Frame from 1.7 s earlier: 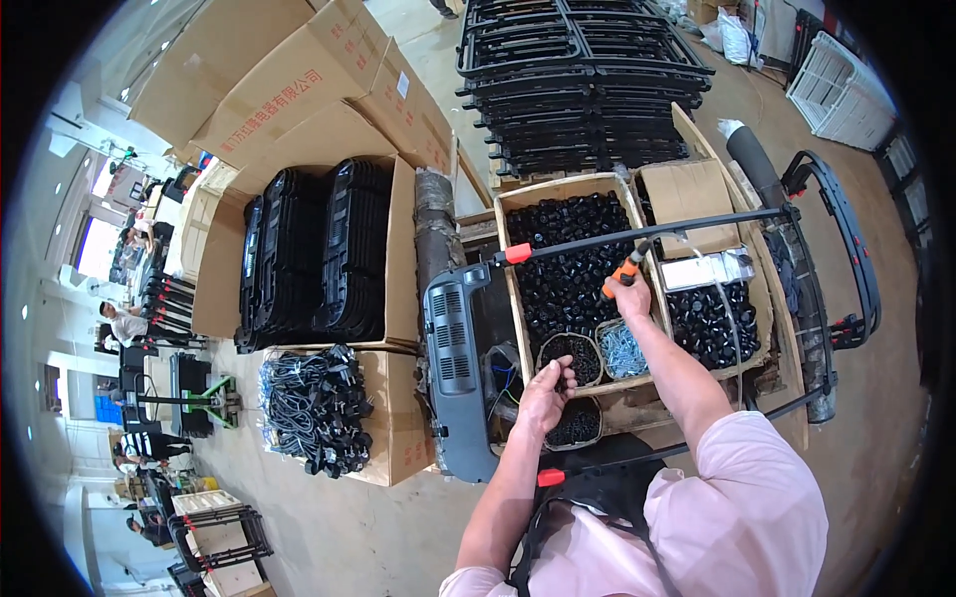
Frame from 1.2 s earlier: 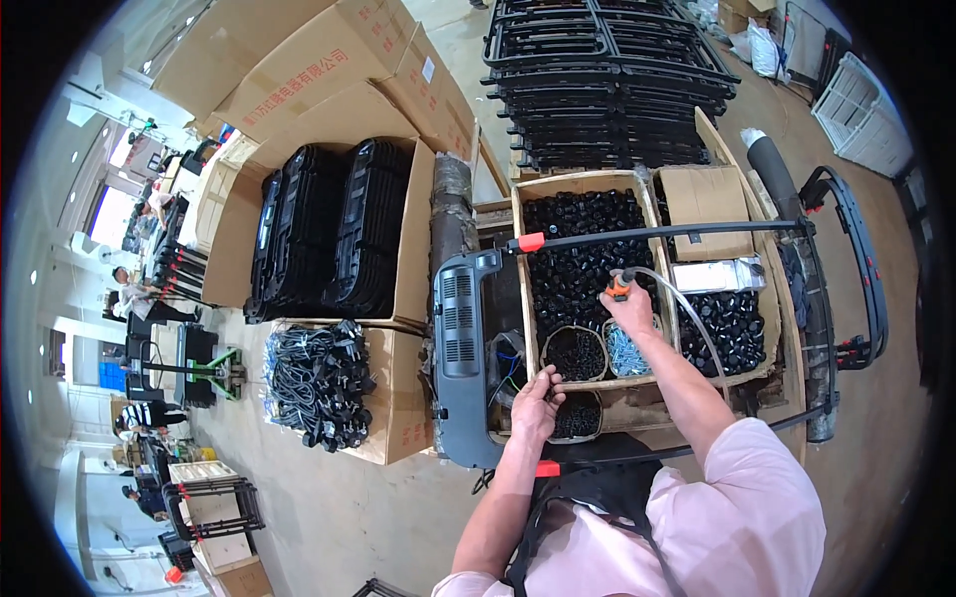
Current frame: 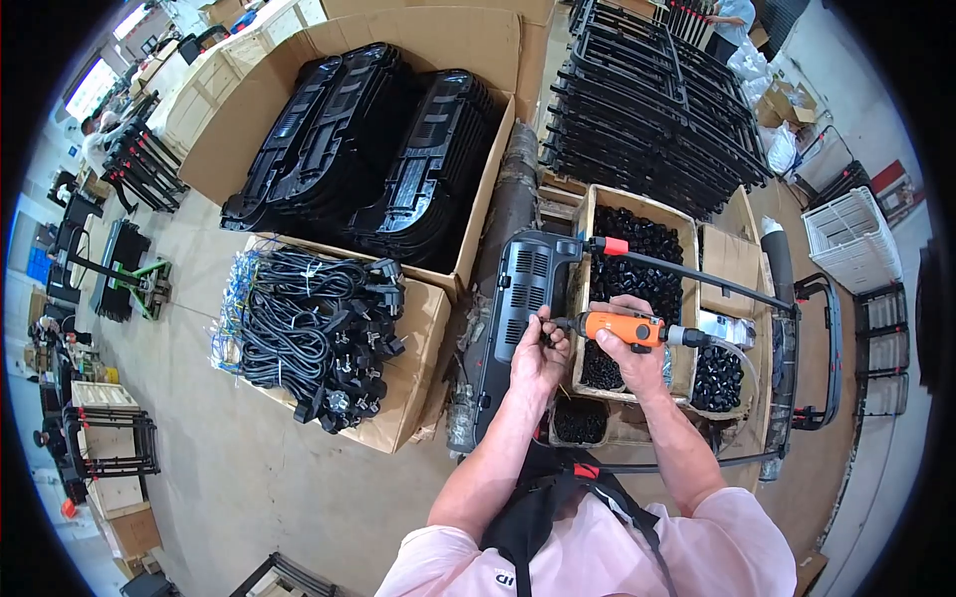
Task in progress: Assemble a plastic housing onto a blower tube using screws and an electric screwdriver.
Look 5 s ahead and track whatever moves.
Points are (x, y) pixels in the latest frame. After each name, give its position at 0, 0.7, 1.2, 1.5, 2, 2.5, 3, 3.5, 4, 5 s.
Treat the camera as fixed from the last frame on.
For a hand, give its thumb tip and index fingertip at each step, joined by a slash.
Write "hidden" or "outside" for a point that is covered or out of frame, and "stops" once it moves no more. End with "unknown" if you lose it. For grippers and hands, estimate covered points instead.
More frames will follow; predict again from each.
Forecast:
orange electric screwdriver: (624, 328) (613, 304) (571, 257) (558, 252) (543, 241) (533, 239) (583, 274) (605, 313) (596, 317) (562, 280)
handful of small black screws: (548, 339) (539, 323) hidden hidden hidden hidden hidden (522, 356) (521, 358) hidden
left hand: (530, 315)/(545, 309) (523, 302)/(539, 293) (550, 327)/(568, 328) (554, 338)/(569, 336) (547, 343)/(560, 342) (541, 343)/(553, 340) (520, 340)/(534, 336) (511, 331)/(528, 326) (509, 328)/(527, 328) (537, 360)/(550, 357)
right hand: (601, 336)/(615, 301) (587, 307)/(604, 278) (545, 266)/(559, 236) (533, 265)/(544, 234) (520, 258)/(523, 233) (512, 262)/(514, 237) (555, 287)/(563, 250) (581, 325)/(591, 288) (569, 331)/(579, 291) (534, 292)/(546, 258)

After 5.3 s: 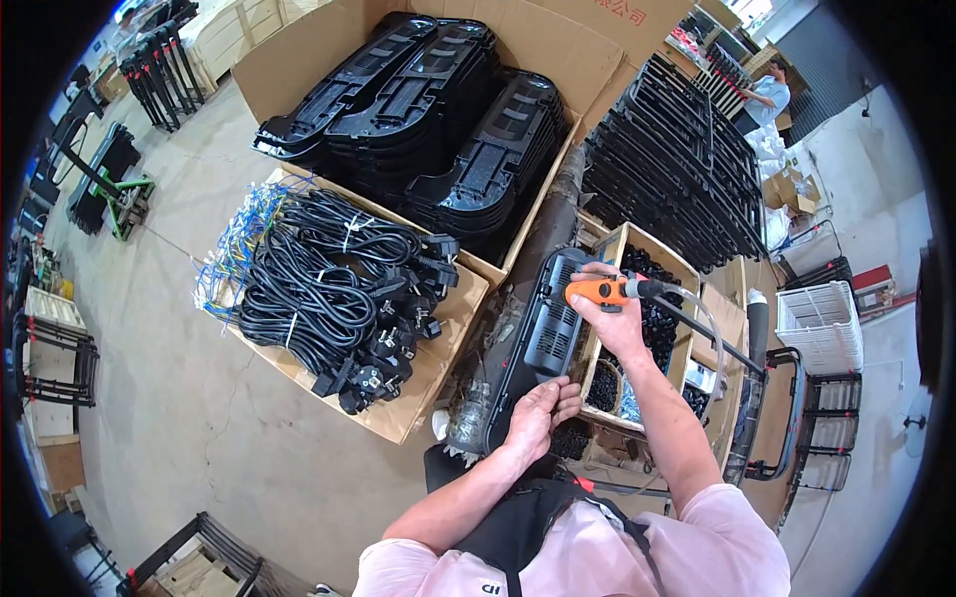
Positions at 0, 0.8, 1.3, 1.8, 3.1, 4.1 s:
orange electric screwdriver: (600, 291) (621, 387) (622, 418) (590, 403) (595, 417) (568, 427)
left hand: (554, 383)/(567, 380) (519, 395)/(534, 394) (520, 404)/(537, 399) (519, 408)/(542, 408) (508, 413)/(525, 409) (504, 410)/(516, 398)
right hand: (576, 298)/(587, 271) (593, 397)/(600, 356) (597, 429)/(602, 389) (565, 413)/(573, 374) (568, 427)/(574, 386) (546, 436)/(551, 400)

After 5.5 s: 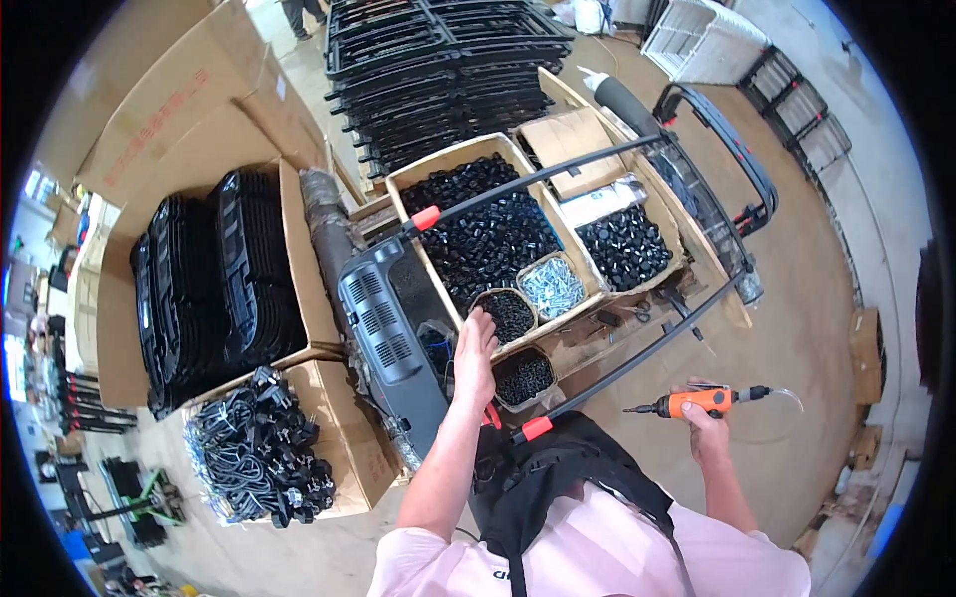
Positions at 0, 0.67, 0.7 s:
orange electric screwdriver: (699, 401) (578, 344) (578, 344)
left hand: (470, 321)/(481, 312) (541, 394)/(528, 416) (540, 395)/(528, 416)
right hand: (685, 407)/(694, 378) (581, 344)/(572, 350) (583, 351)/(575, 359)

